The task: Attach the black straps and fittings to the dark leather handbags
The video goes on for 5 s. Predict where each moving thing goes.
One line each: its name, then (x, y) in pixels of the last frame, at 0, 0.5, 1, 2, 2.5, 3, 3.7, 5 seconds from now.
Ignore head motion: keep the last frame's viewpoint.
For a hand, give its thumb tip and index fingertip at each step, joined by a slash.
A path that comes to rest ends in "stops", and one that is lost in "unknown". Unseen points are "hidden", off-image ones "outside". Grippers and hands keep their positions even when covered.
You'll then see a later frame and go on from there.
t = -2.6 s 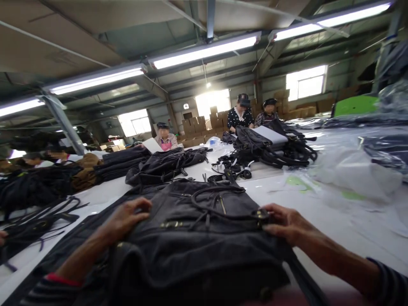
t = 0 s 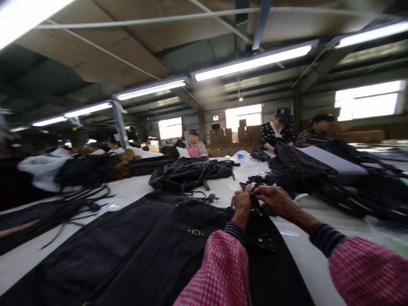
dark leather handbag: (236, 255) (233, 260) (228, 250) (222, 255) (227, 272) (238, 287) (241, 292) outside
bundled black strap with metal clips: hidden hidden (298, 206) (292, 202) (342, 262) (323, 261) (299, 234) (327, 244)

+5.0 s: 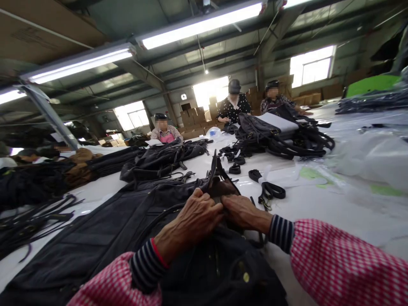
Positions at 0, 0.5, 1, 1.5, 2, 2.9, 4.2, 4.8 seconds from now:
dark leather handbag: (201, 247) (200, 228) (209, 200) (226, 237) (222, 219) (226, 208) (228, 232) (230, 230)
left hand: (221, 214)/(219, 215) (215, 211)/(219, 214) (229, 202)/(236, 206) (248, 207)/(252, 215) (254, 218)/(257, 219) (253, 207)/(254, 217) (257, 213)/(257, 218) (256, 213)/(255, 219)
right hand: (223, 211)/(223, 207) (219, 206)/(219, 206) (231, 193)/(232, 194) (260, 208)/(259, 211) (261, 218)/(259, 218) (380, 193)/(381, 195) (397, 98)/(406, 110) (358, 213)/(380, 234)

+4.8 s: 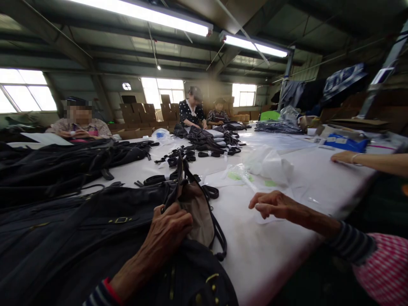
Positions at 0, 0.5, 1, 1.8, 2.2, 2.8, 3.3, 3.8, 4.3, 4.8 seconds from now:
dark leather handbag: (156, 255) (157, 248) (155, 251) (159, 264) (156, 269) (158, 275) (157, 278) (159, 273) (160, 257) (160, 259)
left hand: (189, 225)/(188, 231) (188, 223)/(187, 231) (187, 221)/(185, 227) (187, 229)/(184, 239) (184, 223)/(182, 229) (182, 225)/(182, 232) (184, 223)/(183, 230) (185, 227)/(183, 233) (183, 233)/(188, 237) (185, 233)/(190, 238)
right hand: (255, 208)/(266, 221) (245, 205)/(249, 204) (244, 200)/(243, 202) (206, 228)/(202, 227) (203, 230)/(205, 232) (202, 241)/(209, 241) (201, 241)/(208, 241) (196, 239)/(203, 240) (194, 240)/(198, 241) (197, 238)/(197, 237)

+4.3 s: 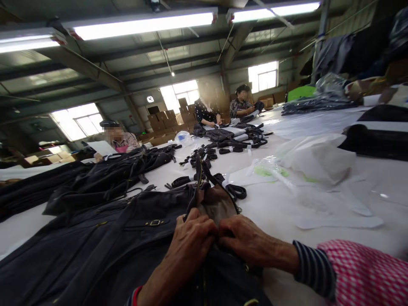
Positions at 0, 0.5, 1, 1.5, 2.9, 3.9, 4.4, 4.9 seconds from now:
dark leather handbag: (191, 259) (192, 262) (190, 275) (190, 272) (188, 262) (192, 268) (193, 267) (189, 269)
bundled black strap with metal clips: (231, 189) (231, 189) (231, 189) (231, 189) (231, 189) (257, 194) (254, 195) (258, 221)
left hand: (212, 236)/(217, 241) (214, 236)/(220, 241) (203, 236)/(210, 232) (203, 233)/(209, 233) (221, 230)/(224, 240) (219, 226)/(218, 238) (219, 225)/(218, 237) (221, 230)/(220, 240)
right hand: (223, 244)/(228, 246) (227, 242)/(226, 241) (223, 245)/(213, 244) (220, 240)/(220, 243) (213, 229)/(216, 226) (263, 211)/(255, 207) (240, 206)/(238, 205) (230, 199)/(234, 198)

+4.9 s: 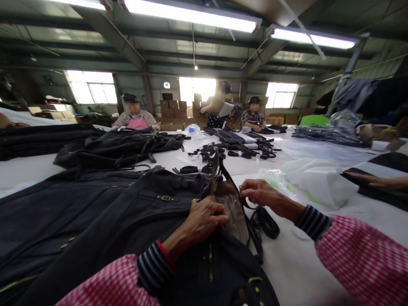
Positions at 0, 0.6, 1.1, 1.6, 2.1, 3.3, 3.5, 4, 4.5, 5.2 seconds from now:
bundled black strap with metal clips: (263, 218) (259, 224) (259, 223) (256, 221) (256, 218) (250, 216) (251, 216) (253, 213) (260, 215) (265, 200)
left hand: (229, 217)/(225, 226) (229, 219)/(222, 227) (229, 217)/(221, 226) (230, 218)/(226, 227) (230, 213)/(229, 225) (227, 206)/(226, 211) (226, 208)/(225, 212) (224, 208)/(223, 215) (213, 218)/(223, 222) (211, 212)/(217, 223)
right hand: (242, 194)/(244, 194) (231, 200)/(235, 204) (231, 199)/(235, 205) (240, 217)/(232, 217) (242, 212)/(244, 217) (227, 202)/(229, 204) (225, 203)/(227, 206) (224, 208)/(226, 213) (265, 216)/(249, 210) (266, 197)/(262, 199)

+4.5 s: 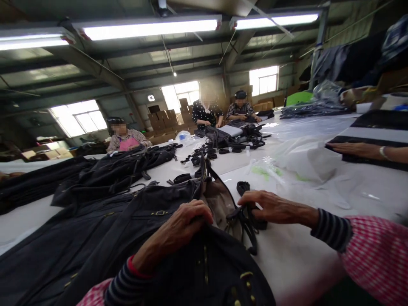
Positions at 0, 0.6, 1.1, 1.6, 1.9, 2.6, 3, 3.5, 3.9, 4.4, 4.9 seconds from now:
dark leather handbag: (191, 251) (189, 249) (186, 244) (182, 256) (185, 256) (188, 249) (183, 253) (178, 228) (182, 256) stops
bundled black strap with metal clips: (250, 208) (254, 192) hidden hidden hidden hidden hidden hidden hidden hidden hidden
left hand: (202, 224)/(212, 225) (197, 219)/(204, 228) (192, 210)/(200, 218) (194, 212)/(205, 220) (208, 224)/(208, 227) (205, 224)/(198, 231) (182, 235)/(201, 226) (195, 221)/(201, 221) (189, 225)/(199, 227) (188, 226)/(198, 226) (186, 226)/(199, 220)
right hand: (255, 208)/(239, 206) (253, 189)/(250, 192) unknown

